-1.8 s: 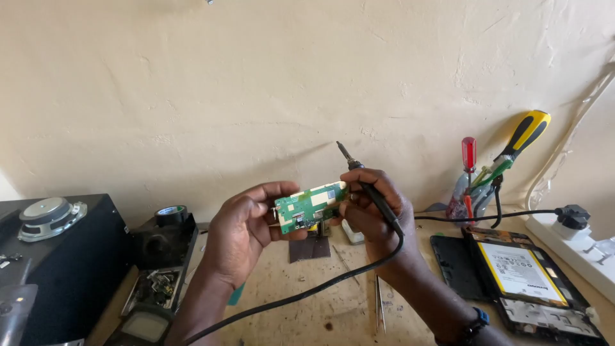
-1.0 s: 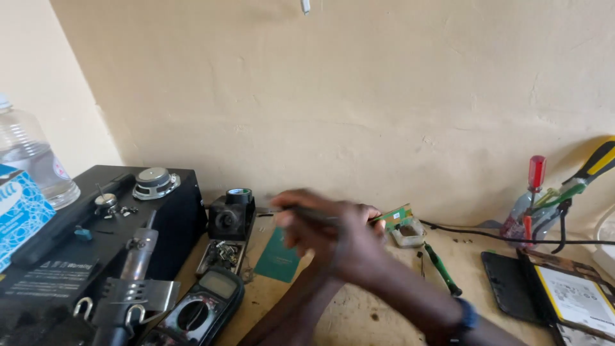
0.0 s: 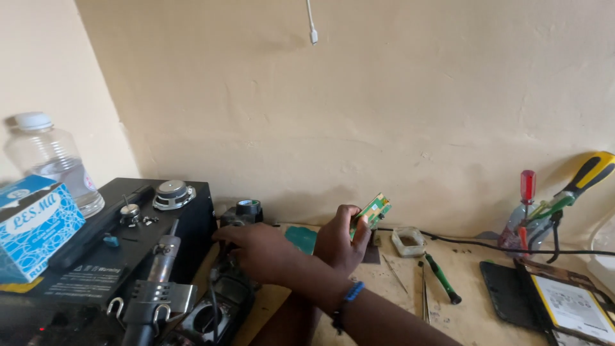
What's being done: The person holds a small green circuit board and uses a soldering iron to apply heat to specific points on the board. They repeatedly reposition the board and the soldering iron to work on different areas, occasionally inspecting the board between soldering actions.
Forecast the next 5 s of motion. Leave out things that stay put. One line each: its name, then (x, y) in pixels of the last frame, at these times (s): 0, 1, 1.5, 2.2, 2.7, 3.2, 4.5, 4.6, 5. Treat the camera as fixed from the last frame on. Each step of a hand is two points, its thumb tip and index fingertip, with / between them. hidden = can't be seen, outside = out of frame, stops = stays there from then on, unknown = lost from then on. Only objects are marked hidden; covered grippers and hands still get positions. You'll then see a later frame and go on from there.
small green circuit board: (371, 214) (360, 204) (356, 199) (354, 198) (354, 199) (356, 196) (365, 196) stops
left hand: (363, 219)/(357, 212) (356, 205)/(353, 207) (354, 200)/(351, 201) (360, 203)/(351, 198) (361, 203)/(357, 196) (364, 200)/(359, 193) (371, 203)/(373, 192) stops
right hand: (233, 246)/(212, 229) (397, 260)/(392, 265) (393, 243)/(403, 244) (403, 209)/(386, 212) (412, 202)/(386, 195) (409, 214)/(388, 195) (387, 210)/(378, 211) stops

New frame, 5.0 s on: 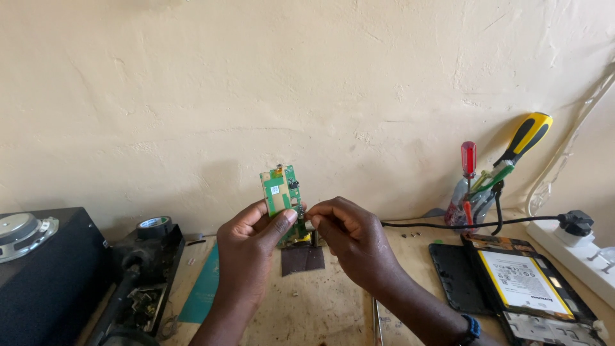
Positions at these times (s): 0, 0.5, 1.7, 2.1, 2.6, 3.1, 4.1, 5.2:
small green circuit board: (284, 204) (288, 204) (287, 203) (286, 203) (286, 204) (290, 207) (288, 229) (290, 257)
left hand: (293, 214)/(297, 197) (295, 214)/(298, 197) (294, 213)/(298, 197) (294, 213)/(299, 197) (294, 213)/(298, 198) (299, 216)/(303, 201) (288, 242)/(292, 229) (285, 252)/(297, 244)
right hand: (313, 217)/(304, 222) (316, 219)/(306, 221) (314, 218)/(304, 220) (315, 218)/(304, 219) (315, 218)/(304, 220) (316, 220)/(309, 227) (300, 247)/(295, 252) (301, 250)/(291, 253)

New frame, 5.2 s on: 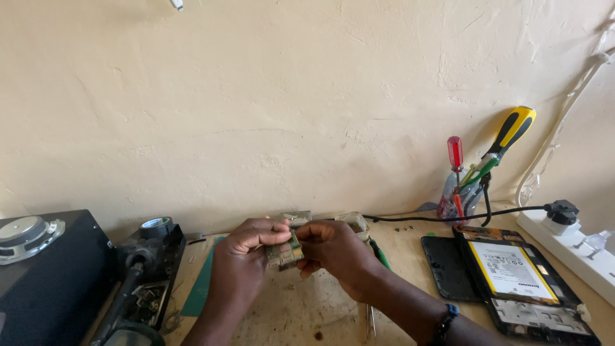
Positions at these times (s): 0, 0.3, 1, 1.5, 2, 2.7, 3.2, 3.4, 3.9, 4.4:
small green circuit board: (283, 251) (287, 256) (284, 252) (279, 237) (279, 235) (287, 254) (294, 262) (294, 263) (295, 264) (289, 253)
black corded soldering iron: (128, 285) (128, 285) (128, 285) (128, 285) (128, 285) (128, 285) (128, 285) (128, 285) (128, 285) (111, 312)
left hand: (279, 247)/(289, 238) (275, 245)/(294, 244) (292, 247)/(292, 239) (288, 244)/(286, 228) (287, 245)/(287, 236) (283, 247)/(294, 243) (291, 247)/(299, 251) (293, 248)/(297, 256) (297, 247)/(296, 257) (291, 250)/(289, 262)
right hand: (294, 244)/(284, 248) (307, 254)/(292, 252) (295, 254)/(297, 255) (297, 251)/(296, 254) (295, 251)/(295, 255) (295, 252)/(295, 252) (301, 261)/(296, 255) (305, 262)/(299, 257) (315, 239)/(312, 233) (153, 309)/(96, 304)

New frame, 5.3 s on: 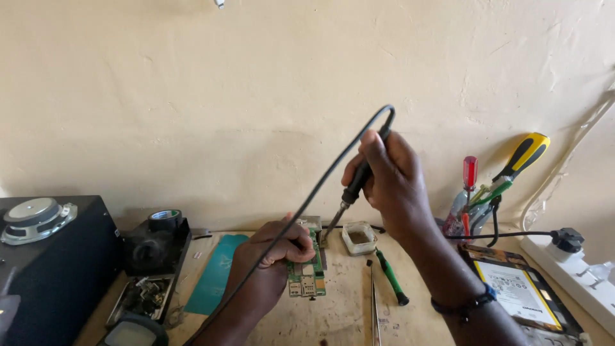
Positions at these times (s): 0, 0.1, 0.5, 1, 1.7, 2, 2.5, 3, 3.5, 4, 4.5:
black corded soldering iron: (359, 180) (364, 187) (370, 183) (362, 185) (357, 187) (356, 188) stops
right hand: (366, 133)/(367, 157) (376, 136)/(374, 159) (380, 151)/(378, 155) (365, 164)/(352, 160) (358, 163)/(347, 157) (356, 165)/(346, 159) (354, 167)/(345, 162) (353, 168)/(346, 166) (351, 170)/(345, 167) stops

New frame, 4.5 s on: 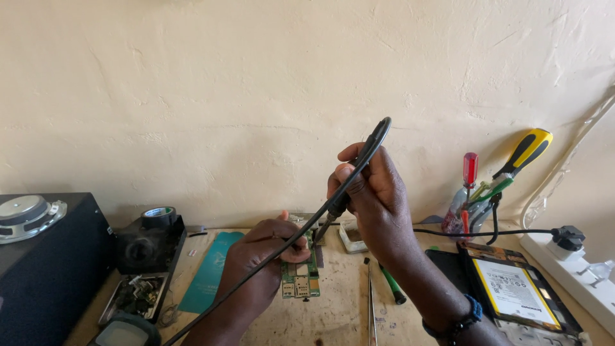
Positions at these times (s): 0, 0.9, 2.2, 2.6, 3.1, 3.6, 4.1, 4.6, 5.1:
right hand: (345, 169)/(342, 164) (343, 168)/(340, 165) (344, 167)/(342, 162) (345, 167)/(341, 163) (350, 166)/(344, 163) (363, 165)/(350, 159) stops

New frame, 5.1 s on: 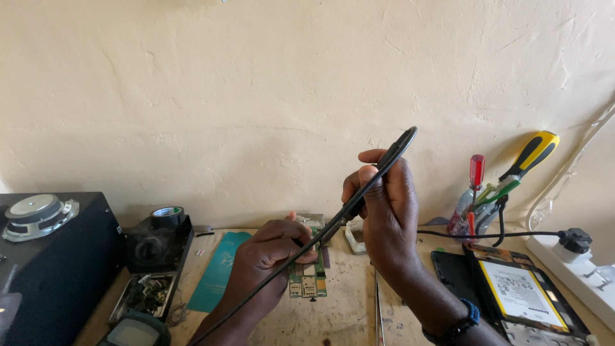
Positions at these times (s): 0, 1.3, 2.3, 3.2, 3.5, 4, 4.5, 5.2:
right hand: (370, 169)/(359, 163) (367, 170)/(358, 166) (367, 170)/(358, 165) (378, 172)/(366, 162) (371, 174)/(360, 164) (369, 176)/(358, 166) (360, 186)/(360, 178) (362, 187)/(364, 179)

